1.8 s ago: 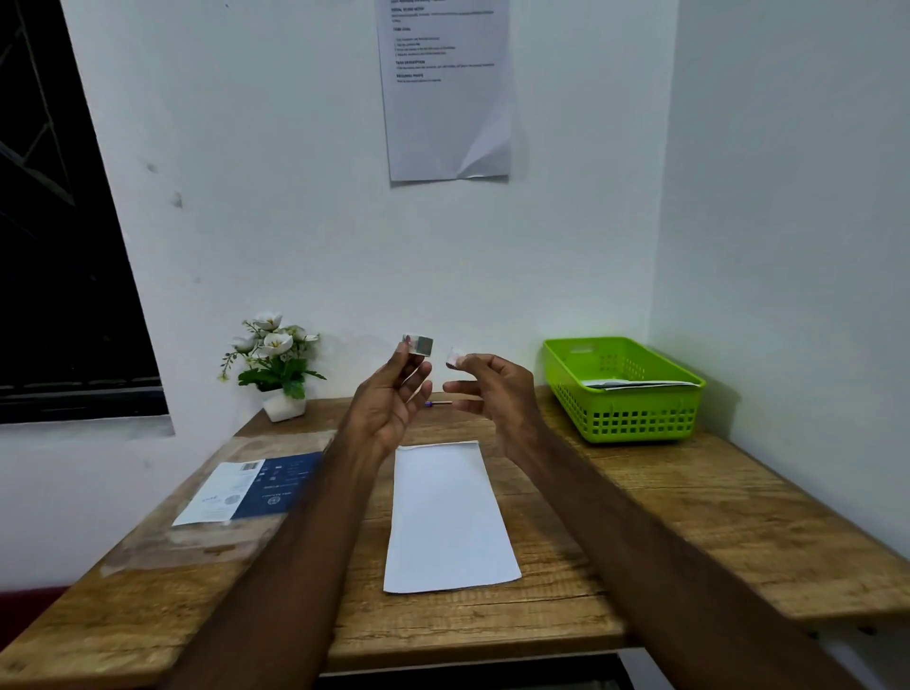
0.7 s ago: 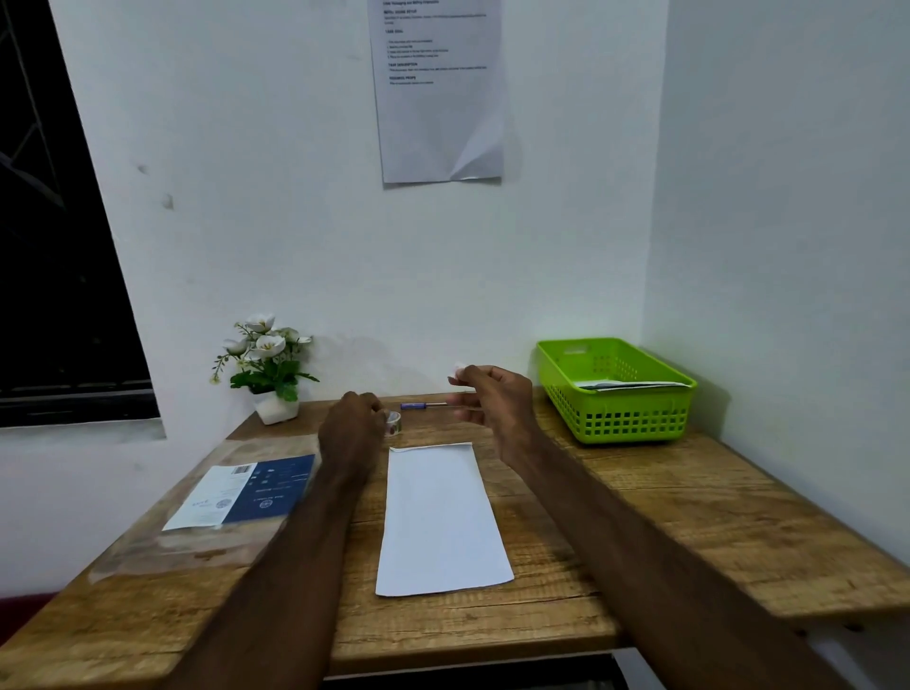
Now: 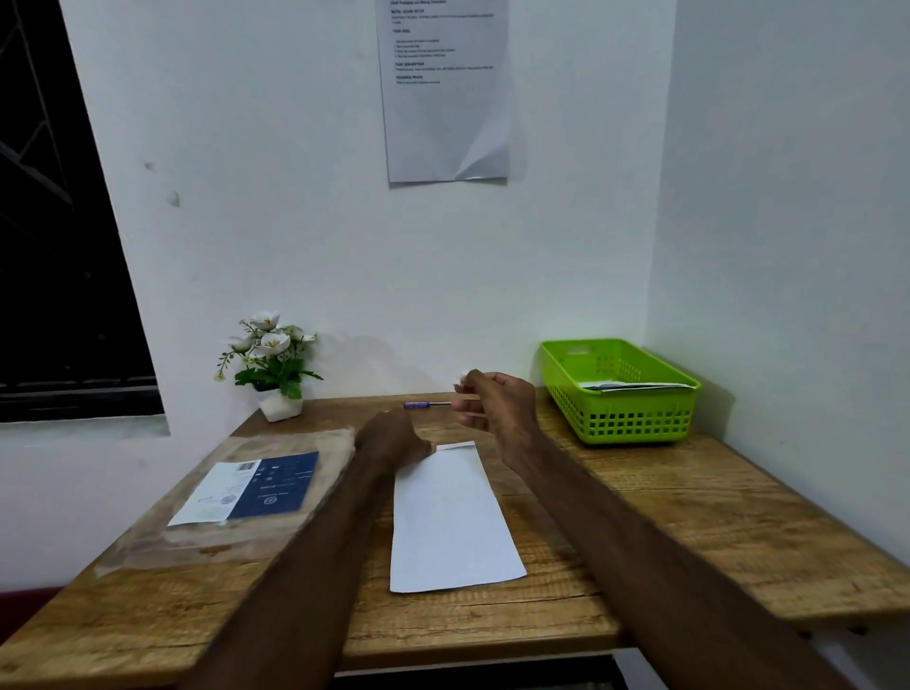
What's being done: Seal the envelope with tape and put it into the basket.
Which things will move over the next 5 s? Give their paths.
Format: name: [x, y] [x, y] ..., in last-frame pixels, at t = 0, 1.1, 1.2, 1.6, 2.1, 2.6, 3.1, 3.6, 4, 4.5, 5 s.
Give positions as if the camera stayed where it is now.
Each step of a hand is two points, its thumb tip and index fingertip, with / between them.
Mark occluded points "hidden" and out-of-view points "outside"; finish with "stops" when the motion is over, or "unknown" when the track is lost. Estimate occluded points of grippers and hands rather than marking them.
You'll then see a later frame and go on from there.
white paper envelope: [451, 515] [453, 492] [454, 492] [455, 492] [456, 493] [455, 493] [457, 493] [456, 493] [455, 488] [453, 469] [447, 470]
piece of clear tape: [464, 378] [464, 370] [471, 360] [467, 368] [471, 371] [471, 368] [471, 376] stops
left hand: [429, 444]/[405, 433] [415, 403]/[429, 406] [419, 401]/[427, 405] [419, 402]/[428, 404] [422, 402]/[428, 406] [420, 403]/[429, 405] [422, 403]/[430, 407] [423, 403]/[431, 407] [413, 402]/[427, 395] [416, 376]/[400, 349] [419, 372]/[394, 345]
right hand: [465, 380]/[462, 386] [467, 372]/[461, 373] [471, 361]/[461, 367] [469, 370]/[464, 373] [476, 367]/[473, 371] [475, 370]/[469, 372] [479, 373]/[474, 385] [471, 369]/[467, 375] [467, 380]/[464, 384] [470, 379]/[473, 376] [470, 375]/[475, 370]

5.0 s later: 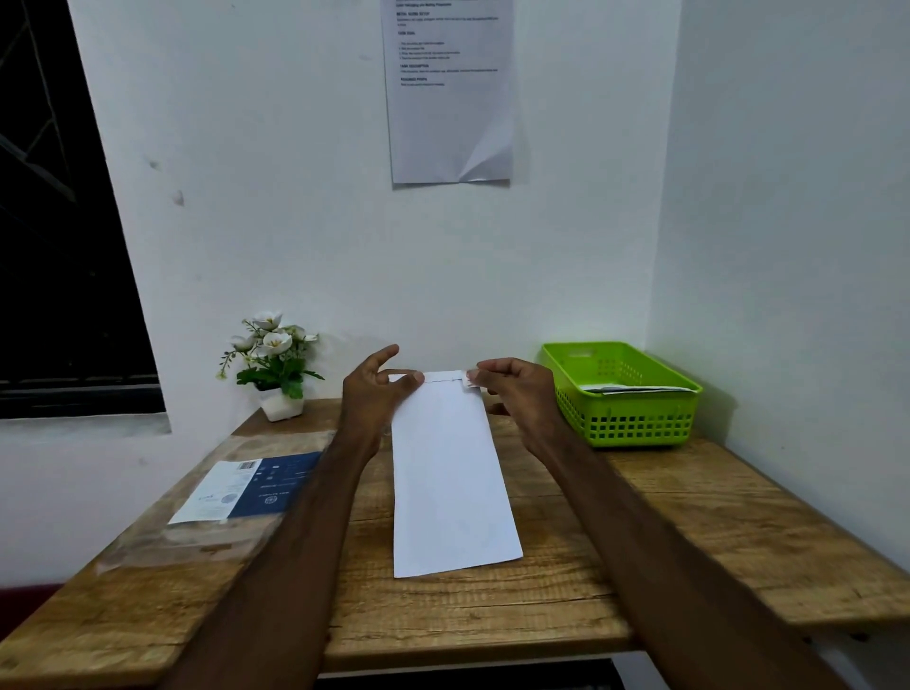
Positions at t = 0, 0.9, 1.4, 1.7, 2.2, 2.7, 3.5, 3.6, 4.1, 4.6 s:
piece of clear tape: [469, 383] [468, 385] [468, 387] [470, 387] [469, 386] [482, 414] [502, 456] [502, 456] [496, 413] [490, 367]
left hand: [420, 372]/[396, 345] [425, 368]/[408, 340] [428, 365]/[410, 336] [428, 368]/[412, 339] [431, 367]/[415, 339] [422, 362]/[405, 338] [410, 372]/[397, 354] stops
right hand: [471, 376]/[477, 371] [464, 380]/[476, 380] [464, 380]/[477, 383] [466, 379]/[479, 383] [468, 376]/[492, 369] [467, 362]/[488, 366] [507, 431]/[507, 433] [511, 443]/[511, 444] [494, 457]/[506, 460] [487, 369]/[487, 366]

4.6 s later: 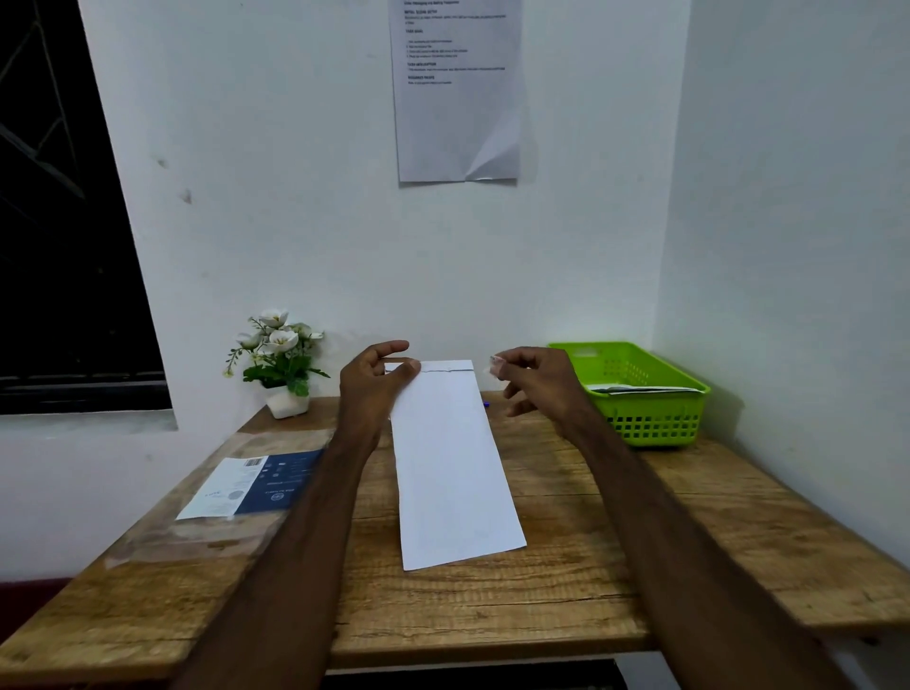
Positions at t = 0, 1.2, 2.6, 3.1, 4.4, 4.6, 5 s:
piece of clear tape: [496, 366] [472, 374] [466, 368] stops
left hand: [416, 365]/[406, 346] [426, 361]/[420, 341] [428, 359]/[418, 336] [422, 358]/[424, 368] [417, 348]/[416, 376] stops
right hand: [493, 368]/[493, 365] [475, 379]/[480, 377] [472, 367]/[475, 378] [472, 365]/[472, 382] [476, 359]/[459, 375] [471, 352]/[458, 379] [472, 362]/[481, 392]

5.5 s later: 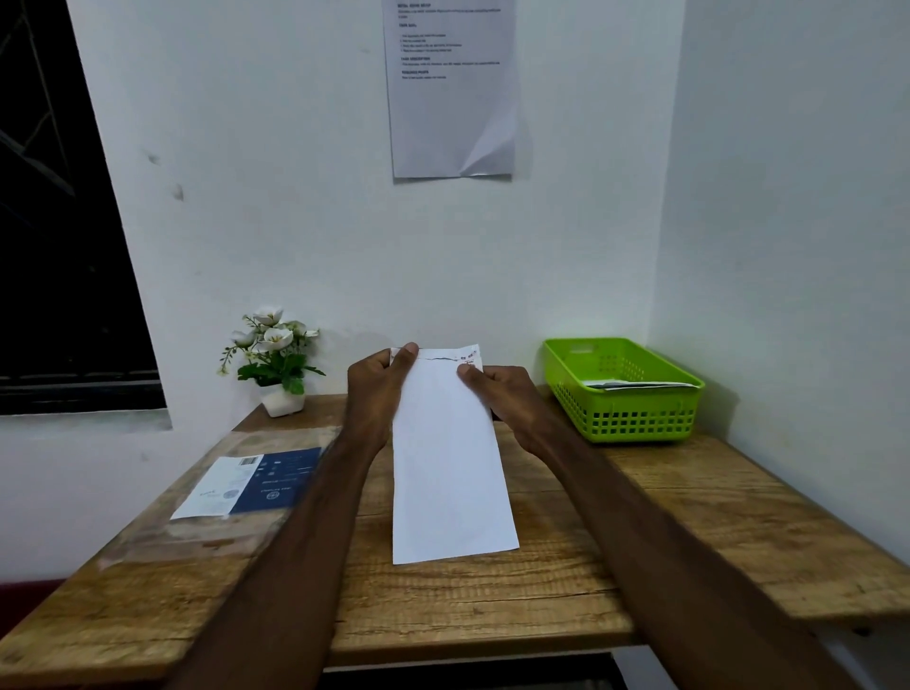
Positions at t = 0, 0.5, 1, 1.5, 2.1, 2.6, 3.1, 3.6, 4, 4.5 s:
left hand: [414, 346]/[408, 380] [421, 347]/[413, 380] [422, 347]/[419, 378] [413, 345]/[417, 374] [408, 345]/[417, 373] [408, 345]/[416, 366] [409, 344]/[413, 369] [404, 342]/[414, 363] stops
right hand: [458, 367]/[467, 400] [470, 354]/[462, 375] [480, 357]/[479, 373] [463, 366]/[454, 380] [464, 378]/[454, 383] [471, 372]/[456, 380] [471, 368]/[456, 379] [470, 365]/[456, 380] [461, 442]/[450, 433] [474, 477]/[465, 470]

